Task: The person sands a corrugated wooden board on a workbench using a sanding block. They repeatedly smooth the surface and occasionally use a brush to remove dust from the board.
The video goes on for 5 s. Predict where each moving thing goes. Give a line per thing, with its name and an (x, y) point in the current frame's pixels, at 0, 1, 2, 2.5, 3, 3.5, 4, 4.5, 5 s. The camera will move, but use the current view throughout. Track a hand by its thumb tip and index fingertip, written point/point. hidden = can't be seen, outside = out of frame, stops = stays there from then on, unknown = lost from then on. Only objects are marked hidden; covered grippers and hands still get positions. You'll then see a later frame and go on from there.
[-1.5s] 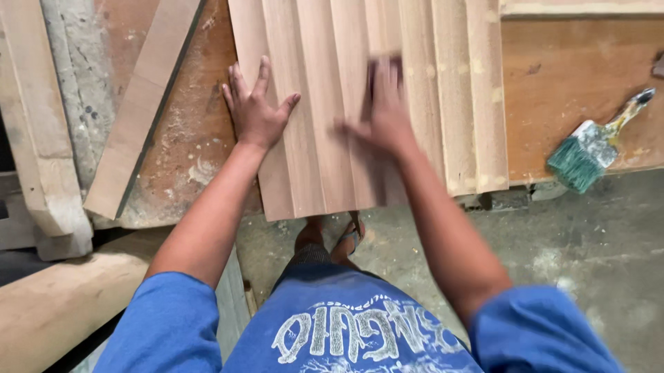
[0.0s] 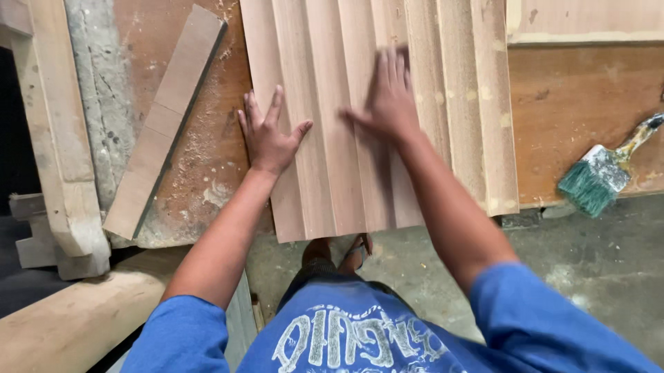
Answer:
corrugated wooden board: (382, 104) (388, 151) (387, 128) (389, 136) (387, 130) (384, 125) (379, 115) stops
maroon sandpaper piece: (392, 70) (406, 277) (413, 162) (409, 120) (411, 97) (413, 119) (387, 254) (313, 282) (314, 281)
green-bristled paintbrush: (606, 170) (606, 170) (606, 170) (606, 170) (606, 170) (606, 170) (608, 163) (544, 124) (415, 2)
left hand: (316, 128)/(282, 90) (401, 266)/(395, 266) (430, 187)/(419, 155) (465, 160)/(410, 110) (465, 151)/(415, 94) (470, 169)/(414, 109) (372, 267)/(380, 249) (291, 266)/(294, 268) (294, 262)/(295, 260)
right hand: (338, 120)/(384, 61) (412, 291)/(411, 283) (476, 108)/(505, 72) (460, 143)/(501, 96) (458, 147)/(501, 96) (461, 139)/(501, 94) (584, 171)/(630, 155) (548, 137)/(549, 129) (406, 54)/(403, 37)

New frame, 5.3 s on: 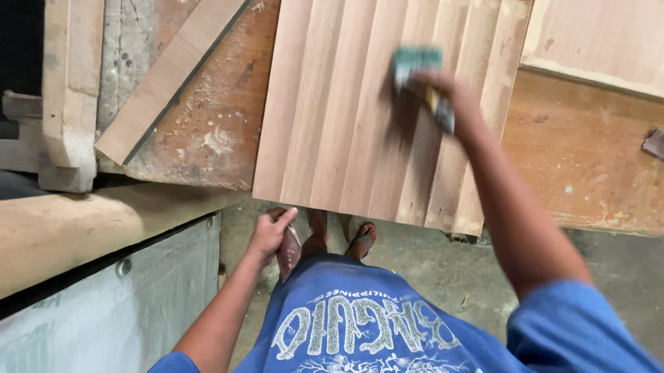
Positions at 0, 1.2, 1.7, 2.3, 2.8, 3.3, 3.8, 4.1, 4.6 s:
corrugated wooden board: (390, 98) (385, 94) (400, 102) (429, 100) (387, 108) (390, 107) (383, 112) (395, 117) (385, 115)
maroon sandpaper piece: (288, 252) (319, 238) (320, 246) (335, 241) (284, 236) (308, 250) (305, 251) (322, 286) (302, 269)
green-bristled paintbrush: (421, 79) (416, 110) (607, 212) (542, 191) (549, 196) (540, 191) (536, 183) (547, 168) (547, 168)
left hand: (298, 212)/(300, 217) (335, 201)/(338, 197) (348, 188)/(335, 207) (373, 161)/(380, 178) (315, 175)/(308, 198) (332, 213)/(328, 227) (329, 219)/(325, 231) (344, 227)/(338, 267) (329, 223)/(329, 245)
right hand: (410, 75)/(407, 71) (423, 122)/(411, 103) (624, 210)/(619, 207) (554, 188)/(551, 206) (550, 185)/(546, 212) (550, 185)/(548, 216) (545, 177)/(548, 188) (545, 147)/(541, 155) (508, 157)/(500, 163)

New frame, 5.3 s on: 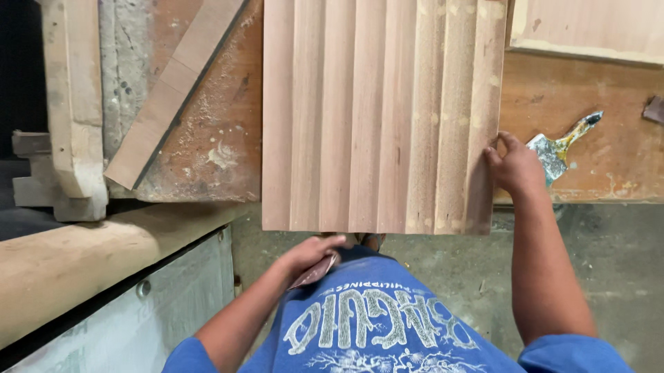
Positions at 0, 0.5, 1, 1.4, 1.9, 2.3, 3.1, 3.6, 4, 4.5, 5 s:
maroon sandpaper piece: (314, 271) (355, 171) (394, 116) (388, 47) (405, 41) (406, 32) (401, 15) (400, 41) (399, 15) outside outside
left hand: (344, 234)/(347, 246) (364, 144)/(344, 157) (391, 104)/(369, 74) (344, 61)/(321, 22) stops
right hand: (489, 148)/(502, 134) (346, 186)/(352, 192) (389, 128)/(393, 128) (385, 52)/(390, 26) (357, 52)/(393, 24) (351, 47)/(394, 16) (347, 40)/(397, 4) (347, 56)/(396, 19) (353, 35)/outside (353, 30)/outside (353, 32)/outside

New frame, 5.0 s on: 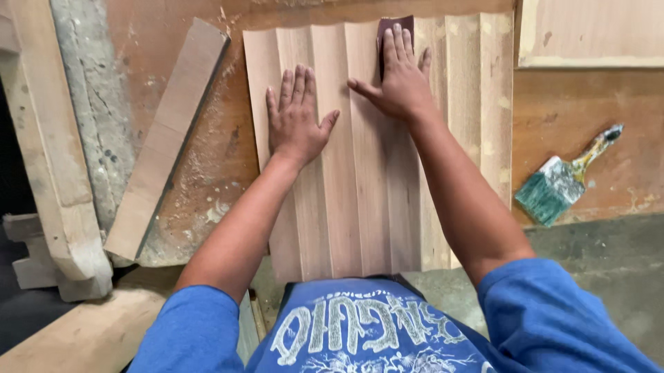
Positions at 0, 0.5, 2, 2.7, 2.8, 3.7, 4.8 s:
maroon sandpaper piece: (395, 44) (394, 62) (401, 124) (393, 54) (395, 42) (395, 57) (392, 45)
right hand: (344, 90)/(387, 37) (347, 103)/(387, 48) (353, 158)/(392, 104) (348, 90)/(386, 40) (347, 85)/(388, 35) (347, 88)/(387, 41) (344, 95)/(385, 33)

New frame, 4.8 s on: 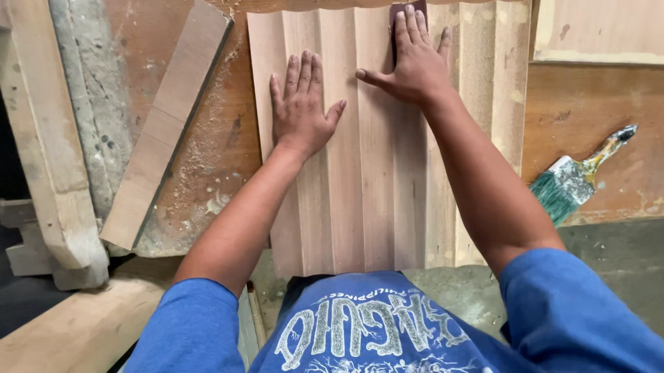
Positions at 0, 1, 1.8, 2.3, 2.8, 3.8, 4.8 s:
maroon sandpaper piece: (409, 28) (406, 21) (410, 146) (410, 133) (410, 118) (409, 52) (408, 104)
right hand: (356, 81)/(402, 15) (351, 68)/(402, 8) (360, 174)/(404, 119) (359, 164)/(404, 109) (357, 156)/(402, 96) (352, 93)/(402, 34) (358, 148)/(401, 89)

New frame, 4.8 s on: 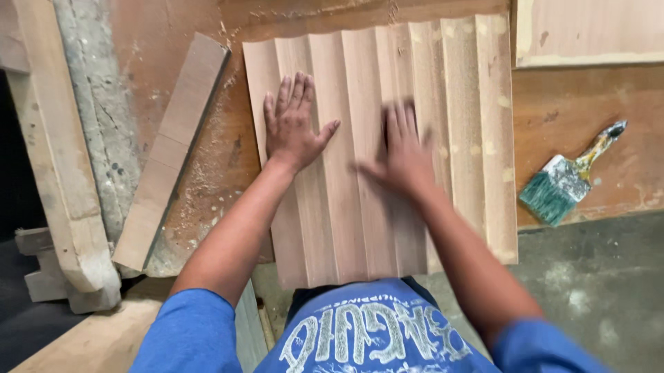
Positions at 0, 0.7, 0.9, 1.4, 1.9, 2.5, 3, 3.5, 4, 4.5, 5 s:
corrugated wooden board: (386, 151) (383, 159) (389, 154) (389, 165) (385, 167) (382, 155) (379, 158) (385, 153) (383, 153) (380, 153) (383, 149)
maroon sandpaper piece: (398, 123) (392, 52) (407, 163) (412, 245) (404, 159) (400, 124) (393, 81) (394, 57) (393, 69) (390, 78) (390, 58)
right hand: (354, 167)/(391, 110) (342, 91)/(387, 36) (360, 199)/(395, 146) (364, 273)/(403, 226) (352, 189)/(396, 138) (346, 159)/(391, 105) (343, 121)/(389, 70) (336, 109)/(383, 52) (338, 121)/(383, 62) (341, 125)/(383, 64) (338, 113)/(382, 52)

